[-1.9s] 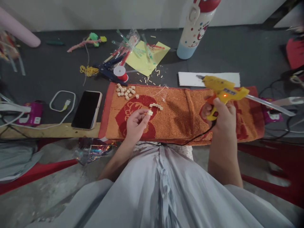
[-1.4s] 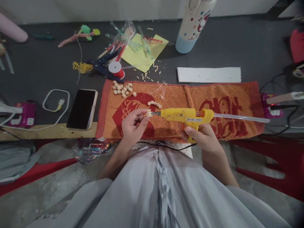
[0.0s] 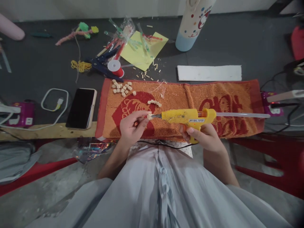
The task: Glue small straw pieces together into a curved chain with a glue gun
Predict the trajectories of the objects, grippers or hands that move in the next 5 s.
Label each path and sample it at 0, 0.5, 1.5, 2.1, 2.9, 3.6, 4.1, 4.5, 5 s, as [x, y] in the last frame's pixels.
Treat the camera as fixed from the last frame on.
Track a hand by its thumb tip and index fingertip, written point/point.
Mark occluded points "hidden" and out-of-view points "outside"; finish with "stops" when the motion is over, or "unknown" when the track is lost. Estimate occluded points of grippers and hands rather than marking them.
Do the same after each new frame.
yellow hot glue gun: [190, 118] [189, 119] [189, 119] [188, 118] [188, 118] [190, 119] [201, 99] [191, 95] [191, 92]
small straw piece: [150, 117] [150, 116] [149, 116] [149, 117] [149, 118] [149, 117] [146, 110] [146, 108] [147, 107]
left hand: [149, 118]/[150, 114] [148, 118]/[150, 114] [148, 119]/[149, 114] [147, 120]/[149, 115] [148, 119]/[149, 115] [147, 119]/[148, 114] [145, 113]/[145, 110] [145, 110]/[145, 107] [146, 110]/[145, 107]
right hand: [187, 130]/[184, 135] [185, 130]/[183, 136] [185, 131]/[183, 137] [185, 130]/[184, 137] [186, 130]/[185, 137] [186, 131]/[186, 138] [195, 107]/[197, 104] [191, 106]/[201, 92] [160, 103]/[158, 98]

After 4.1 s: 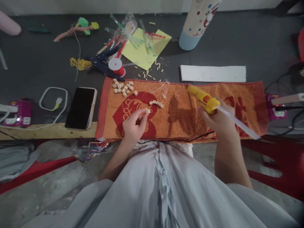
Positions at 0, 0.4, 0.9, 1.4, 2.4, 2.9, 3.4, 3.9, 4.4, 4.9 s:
yellow hot glue gun: [205, 100] [194, 95] [194, 89] stops
small straw piece: [148, 111] [147, 108] [149, 107] [149, 106] [149, 106] [149, 106] [150, 106] [151, 105] [152, 108] [152, 109]
left hand: [147, 114]/[147, 110] [146, 111]/[146, 107] [148, 111]/[147, 107] [148, 110]/[147, 107] [148, 109]/[146, 106] [148, 109]/[146, 106] [148, 109]/[147, 105] [150, 108]/[149, 104] [150, 110]/[151, 105] [150, 111]/[150, 107]
right hand: [198, 109]/[201, 105] [194, 107]/[204, 93] [163, 104]/[161, 99] [160, 103]/[153, 101] [157, 103]/[153, 103] [157, 103]/[153, 103] [158, 103]/[153, 102] [159, 101]/[154, 100] [158, 101]/[157, 104] [157, 103]/[156, 106]

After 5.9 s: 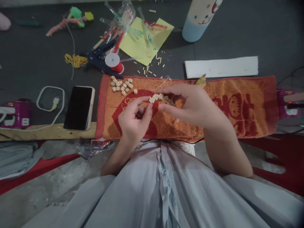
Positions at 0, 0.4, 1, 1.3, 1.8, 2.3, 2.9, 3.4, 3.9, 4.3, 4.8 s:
curved chain of straw pieces: [160, 97] [159, 100] [159, 105] [159, 105] [158, 106] [158, 108] [158, 109] [159, 111] [159, 111] [158, 108] [158, 108]
small straw piece: [152, 100] [154, 104] [154, 110] [155, 111] [155, 111] [155, 112] [155, 114] [156, 114] [157, 114] [155, 112] [154, 110]
left hand: [151, 104]/[150, 100] [154, 110]/[152, 102] [153, 114]/[155, 105] [154, 114]/[155, 106] [154, 114]/[154, 106] [153, 115]/[157, 107] [153, 117]/[156, 109] [155, 118]/[157, 109] [155, 118]/[160, 109] [153, 115]/[154, 107] [153, 114]/[152, 107]
right hand: [158, 106]/[154, 96] [162, 103]/[154, 101] [159, 107]/[158, 106] [155, 109]/[161, 111] [154, 111]/[160, 112] [155, 110]/[159, 113] [156, 111]/[159, 114] [159, 111]/[161, 114] [158, 113]/[161, 115] [158, 109]/[162, 114] [155, 108]/[160, 113]

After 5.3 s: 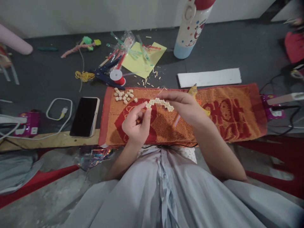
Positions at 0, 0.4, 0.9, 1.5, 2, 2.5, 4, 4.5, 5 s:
curved chain of straw pieces: [160, 102] [159, 98] [159, 97] [141, 92] [143, 93] [139, 94] [140, 96] [131, 93] [134, 91]
small straw piece: [148, 106] [147, 101] [147, 102] [132, 98] [134, 98] [131, 100] [128, 101] [131, 99] [134, 98]
left hand: [148, 110]/[146, 103] [148, 104]/[144, 100] [148, 105]/[145, 100] [132, 101]/[129, 98] [134, 103]/[130, 98] [131, 105]/[127, 100] [130, 103]/[125, 101] [134, 102]/[137, 100] [138, 100]/[143, 97]
right hand: [163, 102]/[156, 99] [154, 111]/[151, 104] [155, 102]/[159, 108] [202, 73]/[203, 74] [161, 92]/[166, 96] [204, 45]/[201, 54] [199, 52]/[198, 59] [190, 63]/[186, 59] [177, 73]/[172, 73]

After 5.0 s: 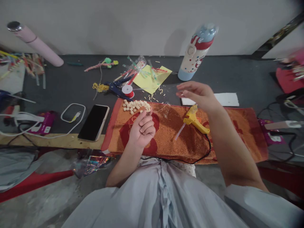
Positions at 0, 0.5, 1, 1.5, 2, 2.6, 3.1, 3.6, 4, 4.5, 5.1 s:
curved chain of straw pieces: [143, 104] [152, 109] [163, 114] [167, 120] [167, 122] [164, 118] [154, 113] [149, 114] [155, 117] [170, 120] [169, 121]
small straw piece: [142, 110] [145, 110] [153, 116] [157, 121] [158, 124] [154, 120] [146, 115] [141, 115] [148, 118] [164, 120] [164, 121]
left hand: [145, 112]/[150, 110] [146, 109]/[144, 110] [153, 119]/[151, 114] [157, 126]/[156, 119] [158, 128]/[157, 122] [155, 124]/[153, 118] [147, 118]/[144, 115] [143, 116]/[139, 115] [150, 120]/[146, 119] [165, 122]/[161, 119] [165, 123]/[161, 120]
right hand: [181, 93]/[177, 93] [164, 114]/[160, 110] [159, 122]/[157, 110] [164, 122]/[157, 118] [165, 124]/[158, 121] [163, 125]/[160, 112] [213, 116]/[204, 125] [254, 125]/[249, 121] [270, 121]/[266, 123] [244, 150]/[249, 147] [221, 175]/[221, 177]

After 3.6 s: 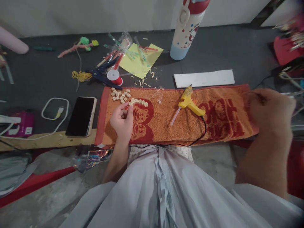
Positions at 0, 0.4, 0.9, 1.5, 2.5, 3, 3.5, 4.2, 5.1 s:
curved chain of straw pieces: [140, 101] [147, 104] [163, 105] [163, 107] [153, 112] [151, 114] [151, 111] stops
small straw piece: [131, 103] [139, 107] [157, 106] [157, 107] [148, 115] [147, 115] stops
left hand: [133, 105]/[129, 104] [141, 108]/[137, 107] [158, 108]/[153, 105] [158, 110]/[154, 107] [147, 119]/[145, 116] [148, 118]/[147, 118] [145, 117]/[143, 115] [142, 119]/[141, 115] [145, 118]/[143, 115]
right hand: [247, 102]/[243, 98] [263, 96]/[259, 98] [236, 127]/[240, 124] [215, 152]/[214, 154] [154, 114]/[151, 112] [152, 113]/[149, 115] [156, 111]/[151, 107] [164, 134]/[160, 134] [159, 116]/[159, 115]

